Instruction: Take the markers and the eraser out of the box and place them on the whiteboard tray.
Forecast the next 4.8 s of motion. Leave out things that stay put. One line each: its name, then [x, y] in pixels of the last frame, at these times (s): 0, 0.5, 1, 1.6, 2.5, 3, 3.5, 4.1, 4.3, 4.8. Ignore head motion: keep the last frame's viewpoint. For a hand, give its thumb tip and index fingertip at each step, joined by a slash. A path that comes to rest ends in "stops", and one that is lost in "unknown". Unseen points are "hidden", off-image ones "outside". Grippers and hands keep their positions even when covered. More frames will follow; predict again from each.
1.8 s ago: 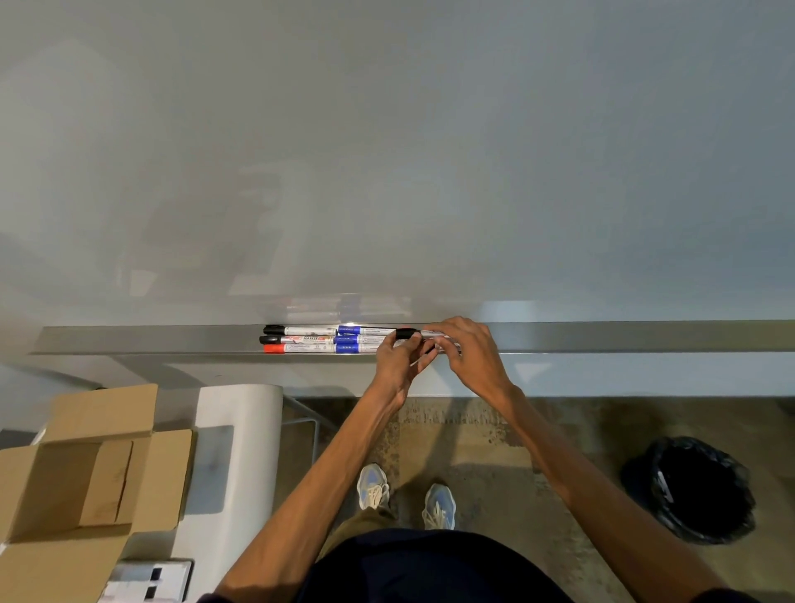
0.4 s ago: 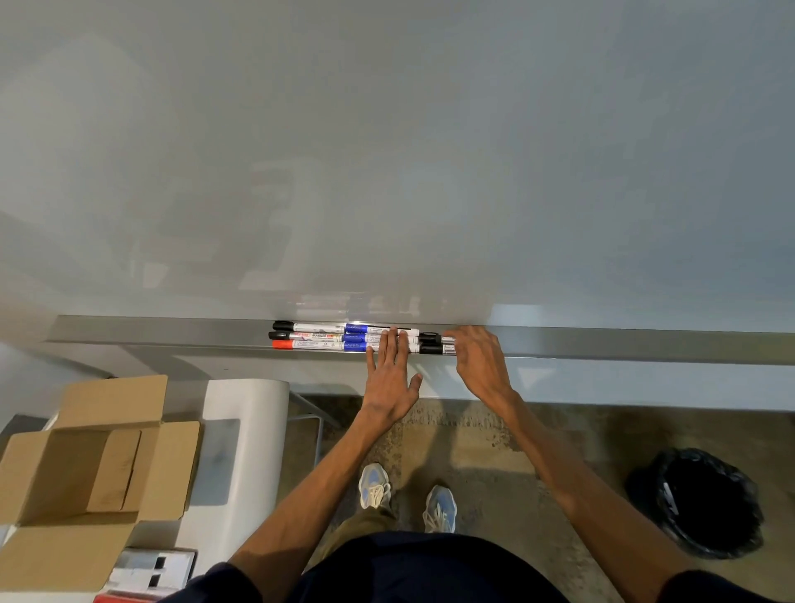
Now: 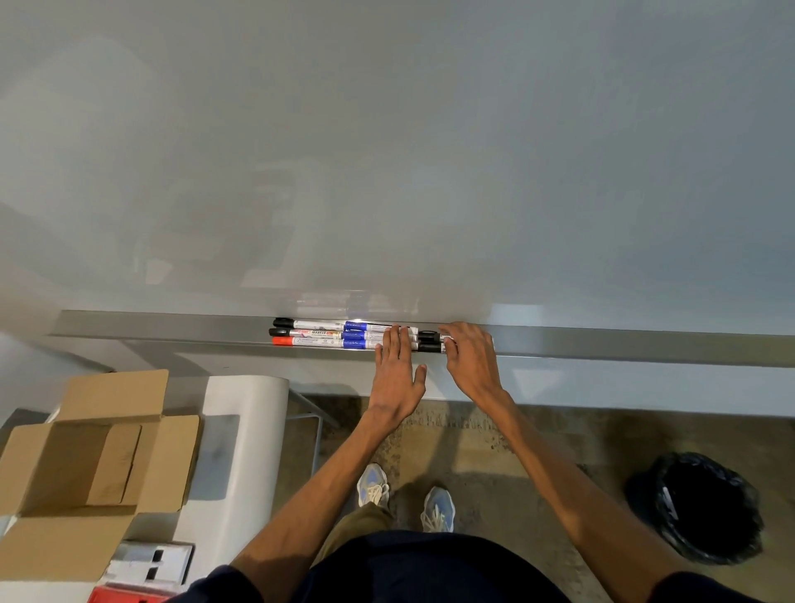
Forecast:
white whiteboard eraser: [149, 564] [149, 564] [149, 564] [149, 564] [149, 564] [145, 569] [180, 539] [320, 476] [373, 438] [512, 360]
left hand: [423, 362]/[401, 325] [407, 362]/[384, 333] [369, 377]/[343, 355] [262, 427]/[254, 411] [106, 588]/[96, 570] [107, 571]/[101, 564] [158, 559]/[158, 533] [312, 482]/[299, 459] [359, 444]/[346, 418] [482, 373]/[477, 350]
right hand: [450, 341]/[443, 327] [434, 338]/[426, 329] [389, 352]/[382, 341] [285, 395]/[279, 386] [155, 573]/[166, 534] [143, 586]/[160, 537] [196, 557]/[207, 510] [326, 489]/[335, 440] [381, 451]/[385, 409] [515, 375]/[528, 340]

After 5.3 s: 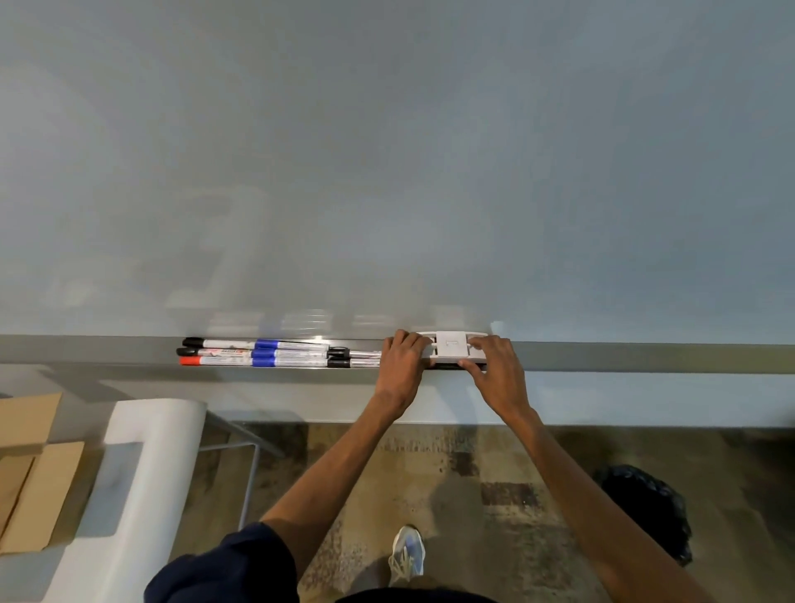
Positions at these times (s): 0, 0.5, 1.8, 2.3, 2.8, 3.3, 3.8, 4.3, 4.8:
red whiteboard eraser: outside outside outside outside outside outside outside [177, 511] [176, 433]
left hand: [423, 365]/[425, 345] [427, 366]/[425, 346] [215, 458]/[219, 448] outside/[34, 591] outside outside outside/[66, 594] [168, 532]/[155, 514] [165, 451]/[151, 438]
right hand: [460, 363]/[471, 343] [456, 365]/[469, 349] [236, 447]/[244, 432] [51, 600]/[58, 577] outside outside outside/[97, 567] [193, 532]/[198, 499] [190, 454]/[199, 427]

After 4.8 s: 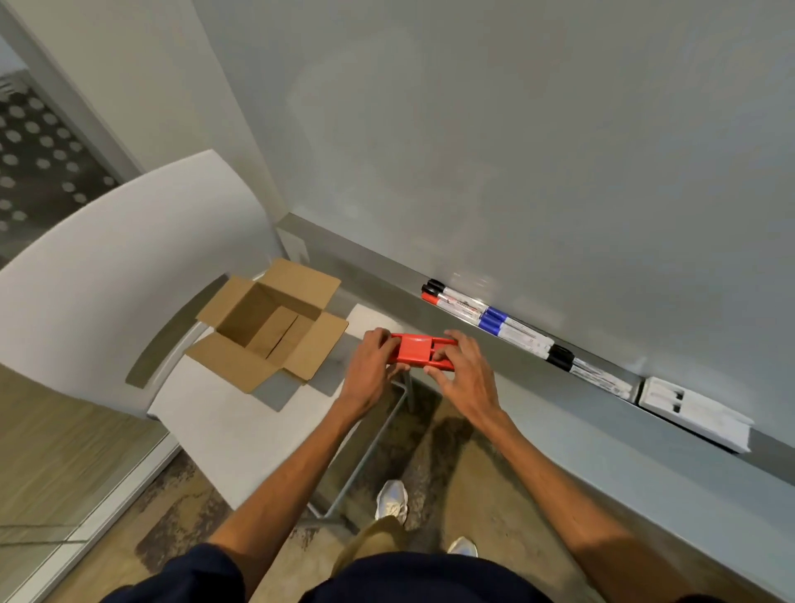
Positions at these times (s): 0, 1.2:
red whiteboard eraser: [420, 351] [398, 273]
left hand: [416, 360]/[401, 344] [383, 279]/[383, 259]
right hand: [424, 372]/[435, 355] [406, 289]/[407, 282]

